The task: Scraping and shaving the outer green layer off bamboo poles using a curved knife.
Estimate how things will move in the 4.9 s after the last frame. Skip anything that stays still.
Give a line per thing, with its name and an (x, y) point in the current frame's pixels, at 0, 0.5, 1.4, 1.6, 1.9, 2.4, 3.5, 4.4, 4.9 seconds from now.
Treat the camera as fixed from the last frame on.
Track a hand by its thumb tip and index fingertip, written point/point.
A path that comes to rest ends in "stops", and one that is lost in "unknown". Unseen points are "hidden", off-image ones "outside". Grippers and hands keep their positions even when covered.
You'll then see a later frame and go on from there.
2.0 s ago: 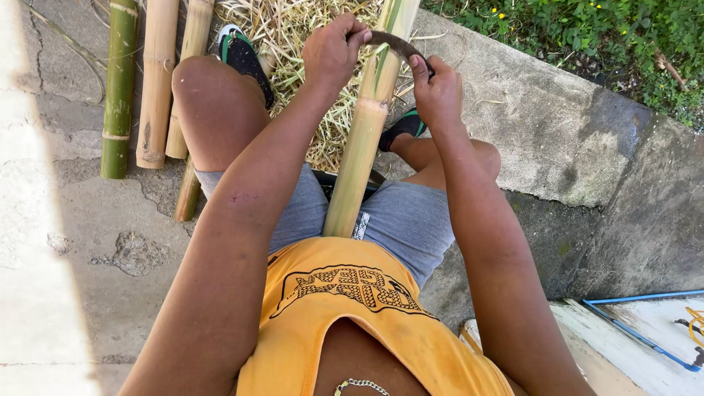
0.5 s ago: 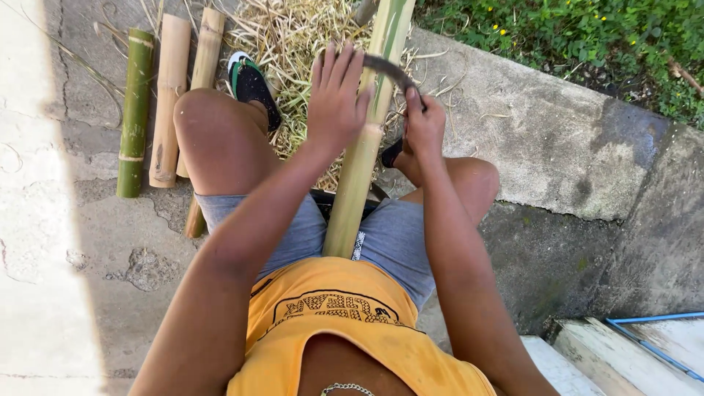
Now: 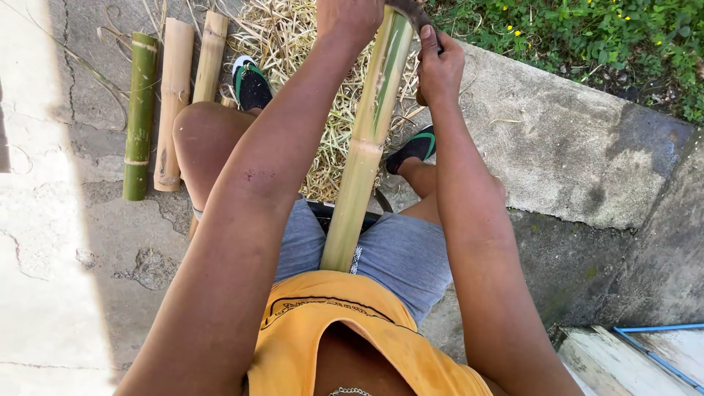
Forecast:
curved knife: (416, 13) (418, 21) (393, 112) (386, 137) (392, 104) (421, 4) (395, 97) (416, 11) (410, 34)
right hand: (426, 27)/(418, 44) (426, 38)/(424, 60) (400, 121)/(404, 140) (394, 145)/(398, 163) (401, 111)/(407, 130) (427, 17)/(432, 45) (401, 108)/(413, 128) (422, 21)/(430, 47) (415, 44)/(429, 68)

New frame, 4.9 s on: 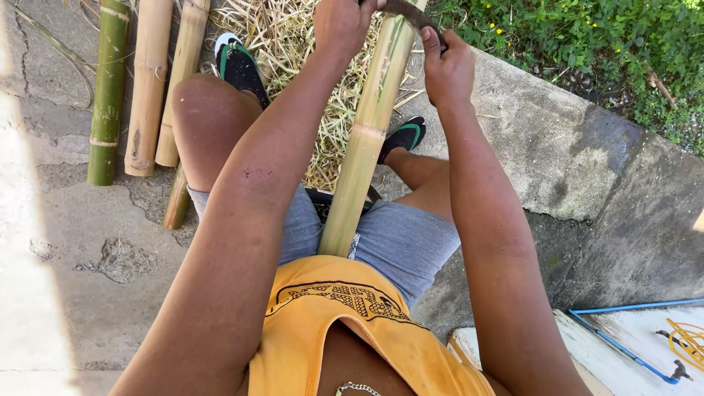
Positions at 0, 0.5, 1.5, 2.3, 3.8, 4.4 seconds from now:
curved knife: (418, 18) (405, 70) (404, 48) outside (407, 15) (449, 31)
left hand: outside/(363, 3) (369, 51)/(366, 54) (378, 0)/(374, 20) outside outside (393, 91)/(371, 41)
right hand: (425, 28)/(435, 54) (410, 82)/(422, 106) (432, 71)/(432, 50) (445, 12)/(439, 2) (432, 29)/(431, 21) (456, 51)/(462, 47)

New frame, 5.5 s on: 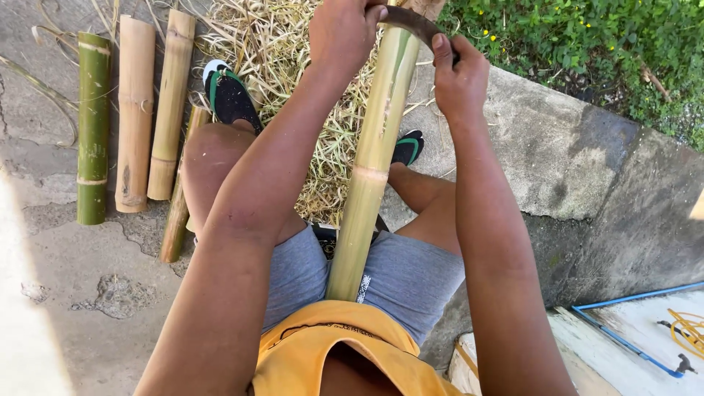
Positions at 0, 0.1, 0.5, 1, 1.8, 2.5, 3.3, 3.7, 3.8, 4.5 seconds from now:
curved knife: (422, 26) (423, 24) (421, 44) (415, 84) (397, 123) (416, 38) (404, 116) (390, 149) (381, 176) (408, 130)
left hand: (385, 8)/(378, 3) (384, 6)/(375, 2) (382, 26)/(376, 25) (375, 63)/(371, 62) (361, 110)/(351, 111) (378, 21)/(370, 21) (357, 94)/(356, 97) (358, 138)/(347, 136) (349, 164)/(337, 161) (373, 82)/(357, 113)
right hand: (437, 36)/(440, 64) (438, 32)/(442, 59) (434, 53)/(442, 78) (424, 93)/(433, 112) (410, 133)/(415, 150) (429, 48)/(439, 68) (413, 128)/(420, 143) (403, 164)/(412, 178) (394, 189)/(399, 199) (433, 162)/(438, 147)

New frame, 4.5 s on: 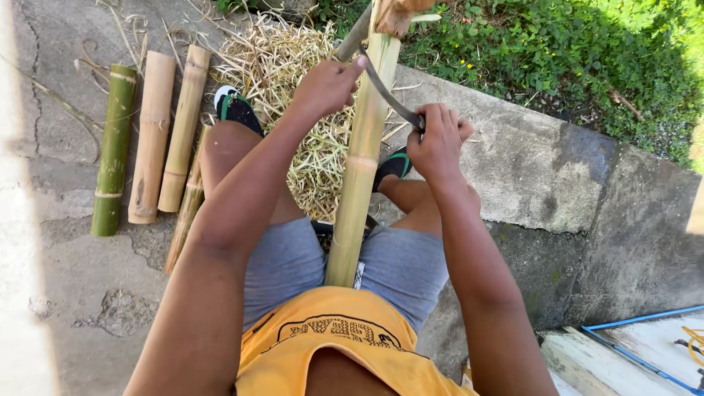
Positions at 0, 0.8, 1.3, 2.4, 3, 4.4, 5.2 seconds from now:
curved knife: (394, 102) (384, 61) (391, 40) (395, 38) (399, 71) (393, 63) (437, 67)
long shaved bamboo pole: (362, 158) (362, 158) (362, 158) (362, 158) (365, 149) (361, 137) (361, 137)
left hand: (362, 61)/(350, 92) (348, 32)/(356, 48) (352, 11)/(361, 20) outside/(360, 21) (394, 104)/(359, 65) (365, 16)/(365, 34) (356, 30)/(386, 21)
right hand: (418, 131)/(420, 114) (420, 64)/(415, 56) (419, 54)/(414, 44) (415, 59)/(412, 50) (426, 86)/(424, 75) (419, 78)/(416, 72) (449, 88)/(434, 106)

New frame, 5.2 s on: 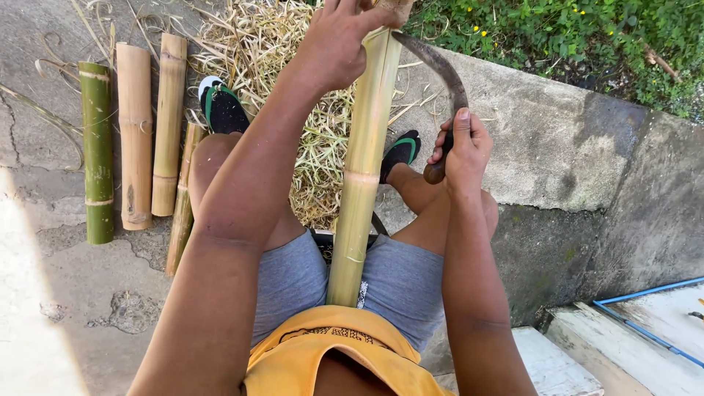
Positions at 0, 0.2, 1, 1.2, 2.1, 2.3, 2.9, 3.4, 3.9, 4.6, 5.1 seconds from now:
curved knife: (453, 82) (452, 77) (460, 78) (461, 77) (458, 138) (437, 151) (408, 161) (408, 156) (412, 154) (413, 149) (413, 145)
left hand: (353, 39)/(390, 26) (370, 47)/(401, 25) (361, 42)/(401, 23) (366, 44)/(400, 24) (351, 81)/(331, 85) (379, 105)/(364, 130) (390, 111)/(355, 80) (384, 108)/(360, 77) (385, 105)/(367, 88) (385, 99)/(369, 88) (386, 95)/(369, 89)
right hand: (466, 111)/(447, 128) (465, 104)/(445, 124) (468, 95)/(452, 122) (468, 94)/(453, 122) (441, 181)/(464, 156) (446, 196)/(464, 162) (438, 183)/(447, 185) (447, 176)/(452, 184) (455, 168)/(462, 179) (459, 167)/(460, 171) (458, 163)/(464, 171)

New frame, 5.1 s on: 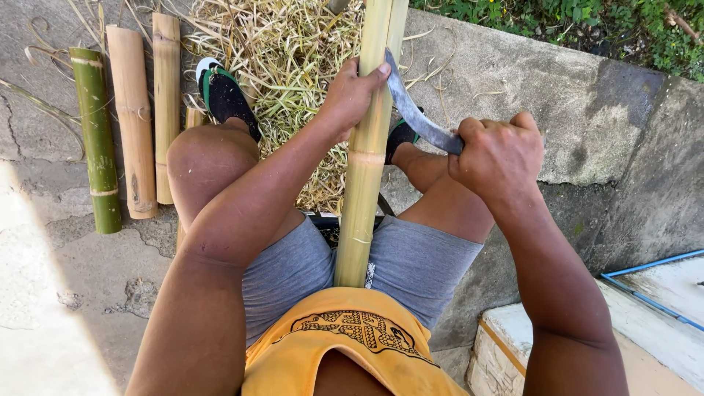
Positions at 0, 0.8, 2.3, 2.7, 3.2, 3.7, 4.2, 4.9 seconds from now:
curved knife: (417, 120) (419, 112) (418, 102) (422, 100) (421, 97) (425, 89) stops
left hand: (387, 67)/(369, 61) (388, 59)/(375, 64) (387, 45)/(381, 61) (389, 49)/(377, 59) (389, 42)/(383, 62) (395, 36)/(384, 63) (400, 54)/(384, 57) (396, 52)/(380, 57)
right hand: (466, 138)/(472, 147) (465, 134)/(470, 137) (471, 120)/(475, 130) (471, 123)/(478, 125) (475, 116)/(480, 123) (472, 115)/(479, 119) (475, 118)/(485, 126) (478, 110)/(488, 119)

